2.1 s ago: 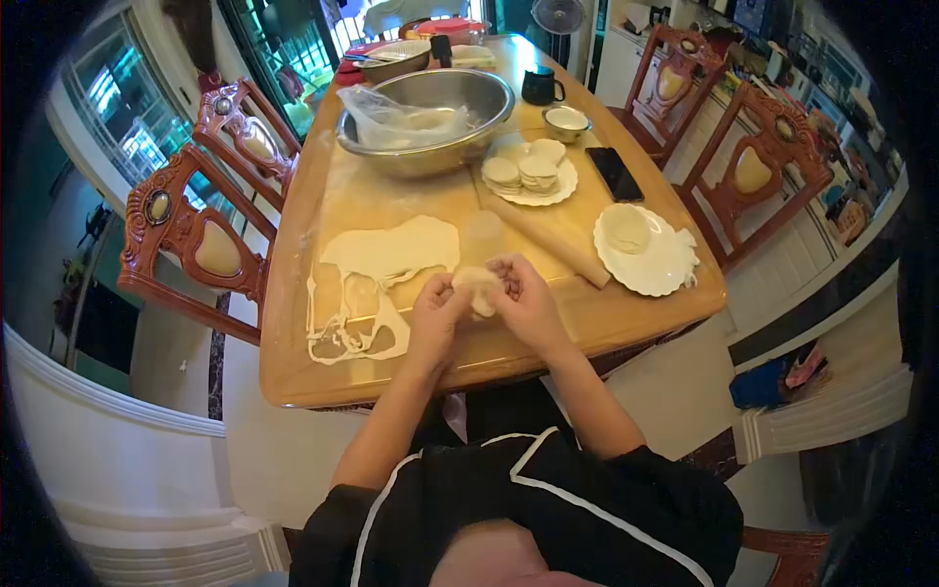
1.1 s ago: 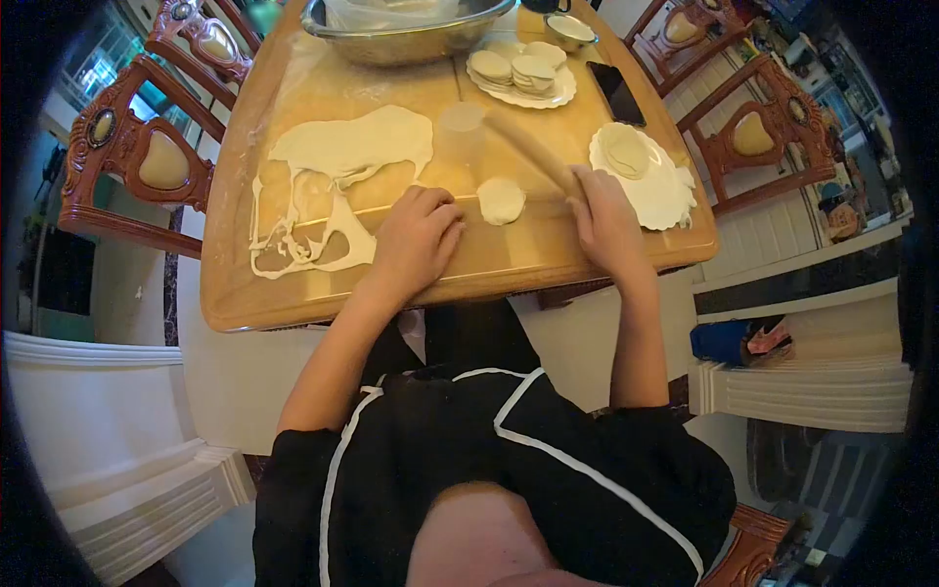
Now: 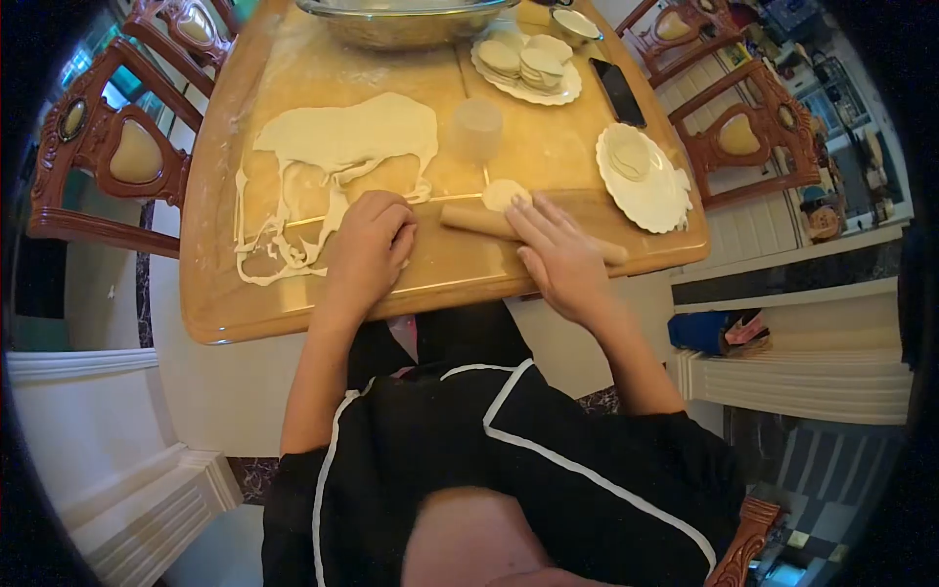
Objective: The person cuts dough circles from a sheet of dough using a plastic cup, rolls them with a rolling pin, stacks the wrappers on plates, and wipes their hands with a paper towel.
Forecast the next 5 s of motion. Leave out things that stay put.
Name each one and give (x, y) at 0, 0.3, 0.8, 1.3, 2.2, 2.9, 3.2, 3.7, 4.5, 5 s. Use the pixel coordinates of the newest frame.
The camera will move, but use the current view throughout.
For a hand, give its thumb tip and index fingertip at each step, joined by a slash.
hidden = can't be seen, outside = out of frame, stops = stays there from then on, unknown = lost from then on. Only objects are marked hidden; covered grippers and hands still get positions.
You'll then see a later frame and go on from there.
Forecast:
wooden rolling pin: (531, 233) (536, 216) (568, 232) (558, 163) (546, 152) stops
translucent plastic cup: (475, 131) (475, 131) (475, 131) (475, 131) (475, 131) (475, 131) (475, 131) (471, 129) (469, 78) (412, 116)
round dough wrapper: (506, 198) (506, 198) (506, 198) (512, 210) (532, 196) (572, 61) (545, 52) (541, 47) hidden hidden
left hand: (411, 229)/(406, 224) (392, 215)/(388, 210) (374, 211)/(384, 194) (492, 197)/(488, 183) (521, 189)/(516, 178) (484, 144)/(484, 131) (480, 142)/(483, 132) (449, 164)/(446, 139) (396, 151)/(402, 127) (350, 166)/(366, 146)
right hand: (523, 251)/(515, 210) (525, 222)/(529, 184) (553, 233)/(564, 207) (541, 154)/(550, 143) (547, 175)/(547, 173) (579, 50)/(578, 50) (554, 57)/(559, 49) (468, 143)/(460, 99) (465, 75)/(475, 49) (413, 121)/(387, 88)

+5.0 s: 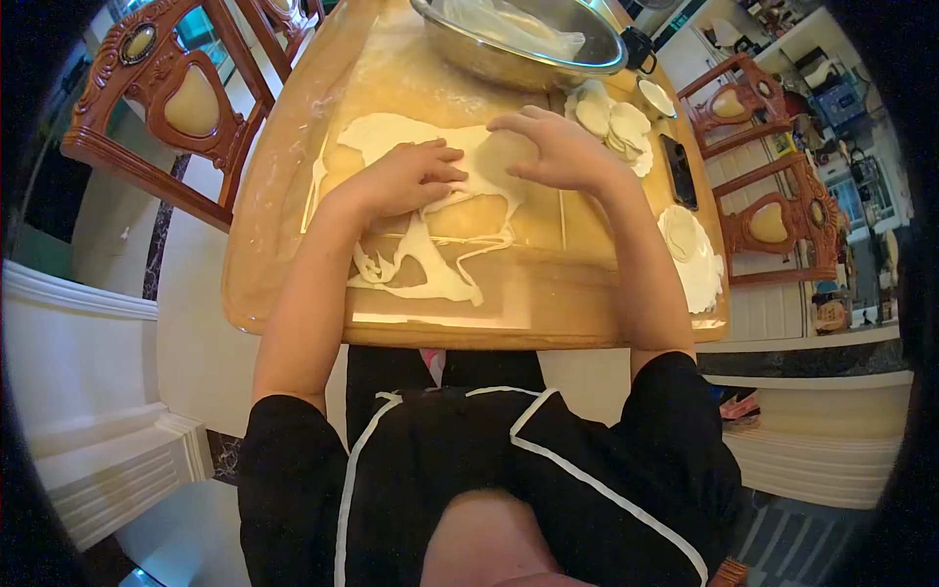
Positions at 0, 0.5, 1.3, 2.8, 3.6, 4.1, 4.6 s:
sheet of dough: (420, 173) (416, 172) (415, 164) (406, 167) (405, 179) (433, 244) (426, 218)
left hand: (443, 191)/(461, 175) (445, 189)/(460, 177) (447, 189)/(461, 176) (462, 188)/(463, 181) (463, 192)/(467, 183) (463, 185)/(463, 176) (450, 177)/(453, 172)
right hand: (517, 167)/(498, 126) (481, 164)/(486, 141) (483, 130)/(499, 127) (491, 128)/(515, 122) (498, 147)/(528, 123) (492, 150)/(498, 124) (537, 146)/(562, 134)

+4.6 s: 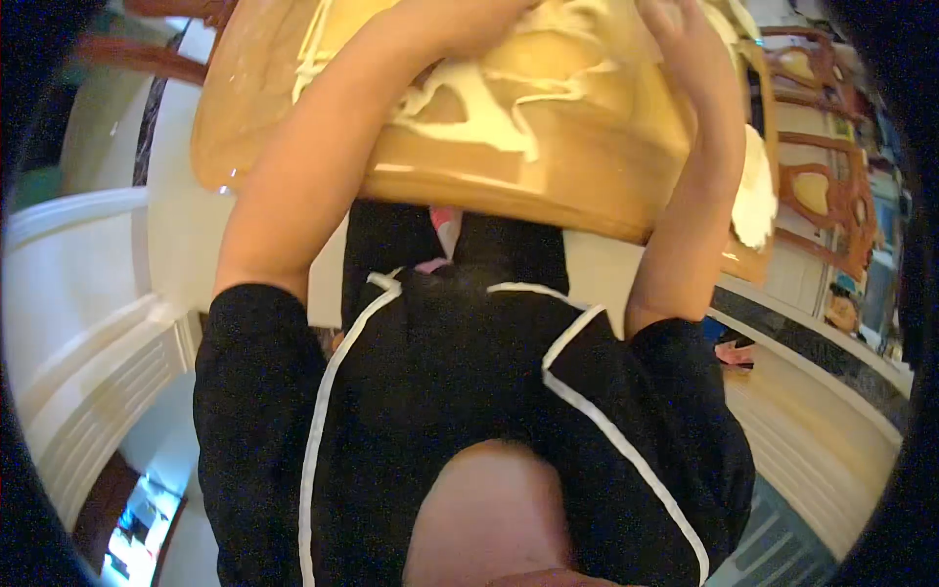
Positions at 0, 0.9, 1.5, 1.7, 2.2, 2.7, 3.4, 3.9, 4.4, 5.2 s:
round dough wrapper: hidden (592, 18) (592, 18) (592, 18) outside outside outside outside (736, 20) (759, 20)
sheet of dough: (477, 51) (484, 1) stops
left hand: (519, 7)/(521, 3) (532, 0)/outside outside outside outside outside outside outside outside outside
right hand: (644, 3)/(670, 4) outside outside outside outside outside (590, 6)/outside outside (747, 20)/(739, 12) (736, 24)/(742, 29)

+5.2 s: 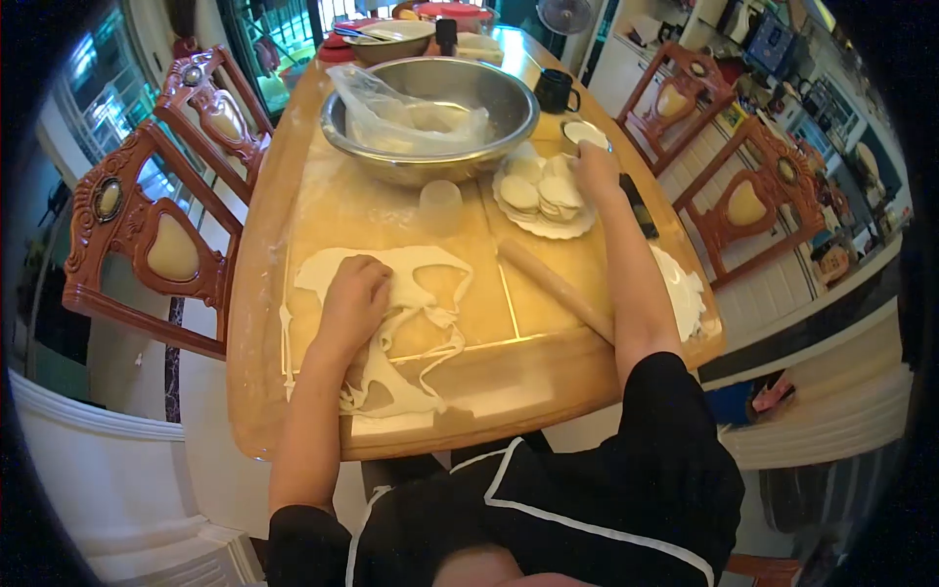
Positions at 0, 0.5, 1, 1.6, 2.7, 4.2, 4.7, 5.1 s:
round dough wrapper: (582, 136) (581, 140) (572, 141) (506, 162) hidden hidden hidden hidden
left hand: (384, 285)/(386, 275) (384, 283)/(385, 276) (383, 285)/(386, 270) (389, 299)/(387, 267) (290, 322)/(280, 285) (212, 263)/(216, 225) unknown
right hand: (571, 159)/(579, 157) (573, 158)/(578, 155) (577, 153)/(574, 150) (515, 155)/(515, 147) (483, 36)/(489, 35) unknown

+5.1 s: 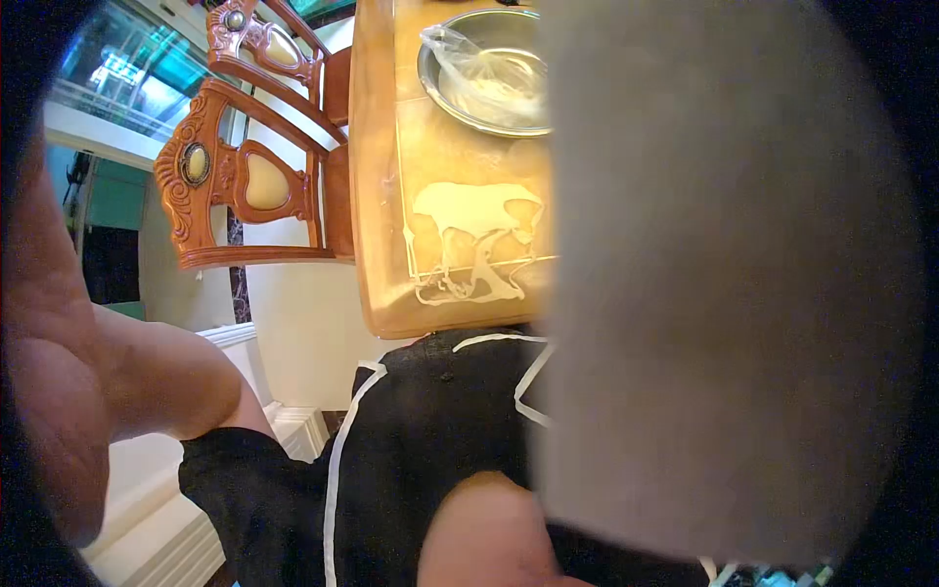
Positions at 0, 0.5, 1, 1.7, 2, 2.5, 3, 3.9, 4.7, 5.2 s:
white paper towel: hidden hidden hidden hidden (466, 382) (398, 328) (548, 193) outside (174, 289) (243, 383)

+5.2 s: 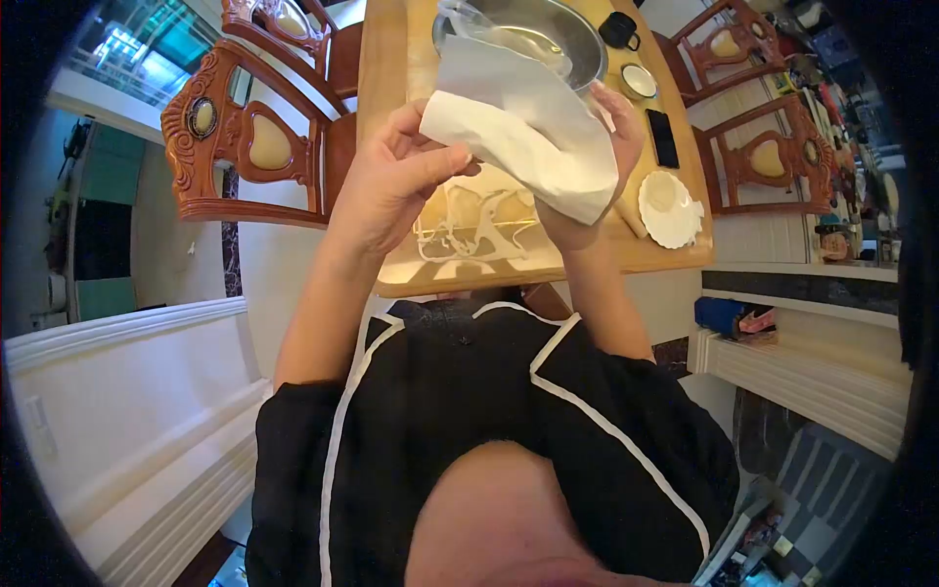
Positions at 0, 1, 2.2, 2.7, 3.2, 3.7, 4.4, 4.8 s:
white paper towel: (524, 129) (470, 192) hidden hidden hidden hidden hidden hidden
left hand: (458, 151)/(469, 109) (470, 192)/(476, 180) (427, 210)/(433, 210) (438, 204)/(438, 202) (508, 188)/(510, 161) (507, 192)/(511, 168) (487, 165)/(479, 144) (504, 206)/(504, 200)
right hand: (494, 157)/(592, 92) (494, 210)/(485, 184) (540, 325)/(540, 327) (605, 240)/(601, 235) (551, 167)/(548, 151) (529, 120)/(541, 100) (542, 126)/(556, 102) (574, 166)/(576, 160)

